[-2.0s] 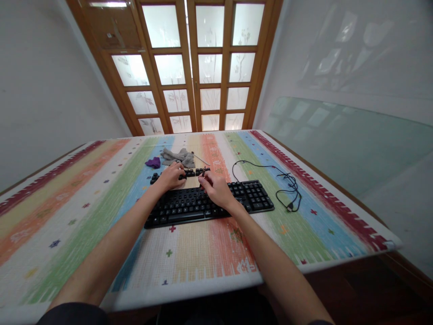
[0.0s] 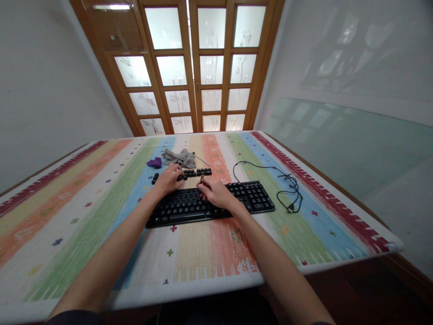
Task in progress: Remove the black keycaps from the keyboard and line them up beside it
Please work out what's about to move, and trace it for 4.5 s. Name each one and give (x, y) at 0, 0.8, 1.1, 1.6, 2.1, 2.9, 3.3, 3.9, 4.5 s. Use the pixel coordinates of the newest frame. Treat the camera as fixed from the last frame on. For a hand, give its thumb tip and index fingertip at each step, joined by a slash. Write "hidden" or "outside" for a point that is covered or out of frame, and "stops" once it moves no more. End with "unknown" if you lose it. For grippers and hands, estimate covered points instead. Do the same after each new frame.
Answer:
keycap puller: (202, 181) (203, 181) (206, 174) (206, 175) (216, 167) (215, 168) (214, 168) (211, 171) (211, 178)
black keycap: hidden (202, 191) (203, 184) (201, 185) (189, 174) (187, 179) (187, 178) (187, 178) (181, 180)
left hand: (182, 180)/(184, 178) (194, 199)/(198, 196) (197, 200)/(199, 190) (197, 197)/(196, 192) (191, 180)/(188, 173) (191, 182)/(192, 183) (191, 180)/(191, 182) (191, 180)/(192, 178) (199, 199)/(203, 196)
right hand: (198, 187)/(198, 191) (198, 179)/(200, 186) (201, 175)/(201, 181) (200, 177)/(202, 182) (211, 167)/(209, 174) unknown

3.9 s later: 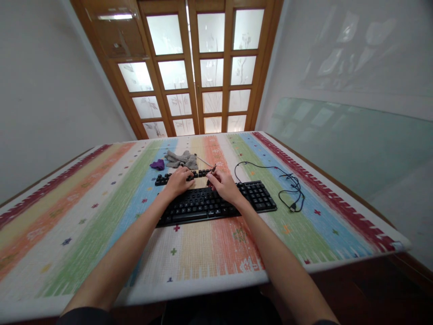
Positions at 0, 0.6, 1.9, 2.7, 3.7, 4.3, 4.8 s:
keycap puller: (212, 172) (213, 178) (214, 172) (211, 173) (229, 163) stops
black keycap: hidden (210, 190) (211, 183) (206, 182) (193, 176) stops
left hand: (193, 180)/(194, 179) (201, 199)/(205, 196) (201, 199)/(204, 192) (203, 196)/(201, 186) (202, 178)/(200, 174) (198, 186)/(197, 186) (198, 182)/(197, 183)
right hand: (207, 174)/(207, 179) (206, 181)/(208, 185) (209, 174)/(209, 180) (208, 175)/(205, 178) (224, 161)/(220, 167) stops

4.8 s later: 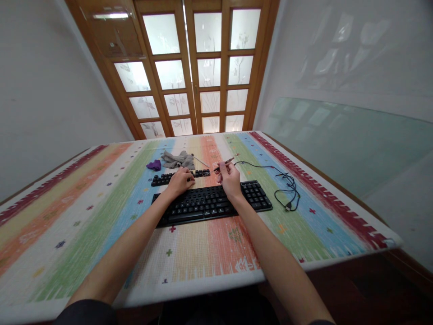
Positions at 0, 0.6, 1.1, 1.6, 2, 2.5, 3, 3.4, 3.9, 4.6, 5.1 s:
keycap puller: (225, 163) (214, 170) (214, 176) (205, 185) (214, 171) (210, 172) (208, 173) (211, 171) (217, 167) (216, 168) (219, 166)
black keycap: hidden hidden hidden (205, 192) (211, 181) (205, 180) (205, 182) (199, 190) (199, 181) (195, 179) (193, 178)
left hand: (194, 182)/(194, 183) (193, 181)/(193, 180) (196, 192)/(198, 190) (197, 196)/(200, 192) (196, 196)/(200, 192) (201, 194)/(200, 179) (200, 195)/(201, 183) (201, 193)/(202, 189) (199, 185)/(202, 183) (198, 180)/(198, 181) (196, 180)/(197, 177)
right hand: (221, 161)/(219, 168) (208, 172)/(209, 177) (208, 180)/(211, 183) (202, 190)/(204, 192) (208, 173)/(210, 180) (205, 174)/(204, 176) (204, 177)/(203, 179) (207, 172)/(207, 175) (212, 168)/(214, 175) stops

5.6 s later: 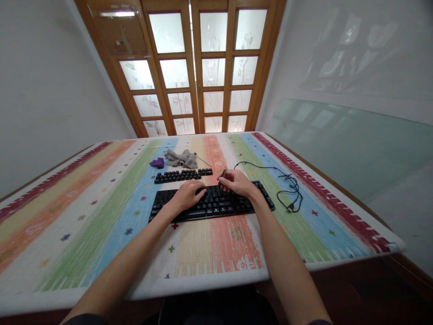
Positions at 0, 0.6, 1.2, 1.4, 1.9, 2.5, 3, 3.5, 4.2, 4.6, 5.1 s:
keycap puller: (223, 175) (217, 176) (219, 170) (218, 171) (217, 173) (217, 172) (223, 167) (224, 166) (223, 166) (224, 166) (225, 170)
black keycap: (220, 188) (220, 188) (214, 178) (214, 178) (213, 180) (212, 180) (205, 181) (203, 178) stops
left hand: (205, 190)/(207, 190) (206, 194)/(211, 193) (210, 193)/(211, 177) (210, 191)/(209, 177) (210, 192)/(209, 178) (210, 192)/(211, 179) (205, 184)/(208, 183) (203, 181)/(204, 183) (203, 177)/(203, 179) stops
right hand: (216, 180)/(220, 182) (211, 182)/(215, 187) (215, 172)/(213, 175) (213, 173)/(211, 175) (213, 176)/(210, 179) (214, 177)/(209, 179) (221, 170)/(217, 172) (220, 170)/(218, 171) (219, 171)/(217, 173) (220, 170)/(219, 173) (221, 175)/(220, 178)

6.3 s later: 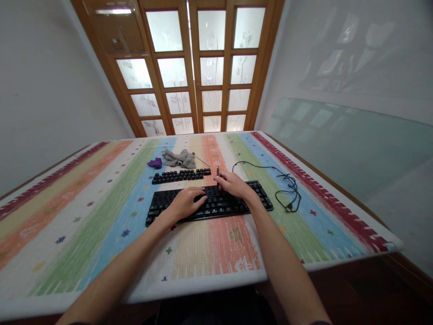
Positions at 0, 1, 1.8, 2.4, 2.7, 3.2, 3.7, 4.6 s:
keycap puller: (218, 175) (217, 172) (227, 164) stops
black keycap: (219, 188) (213, 180) (206, 181) (205, 176) stops
left hand: (206, 198)/(208, 197) (211, 193)/(210, 184) (207, 183)/(207, 183) (207, 179)/(207, 180) (206, 177)/(206, 179) (206, 177)/(207, 178) (206, 177)/(208, 178) (194, 179)/(197, 176)
right hand: (215, 178)/(219, 184) (216, 176)/(211, 177) (225, 168)/(220, 170) (225, 169)/(220, 171) stops

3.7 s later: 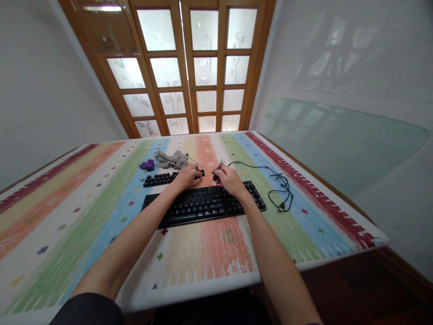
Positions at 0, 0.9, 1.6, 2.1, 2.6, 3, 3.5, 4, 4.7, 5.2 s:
left hand: (200, 179)/(201, 180) (188, 181)/(191, 178) (186, 180)/(187, 180) (188, 179)/(188, 180) (187, 180)/(189, 179) (190, 180)/(191, 180) stops

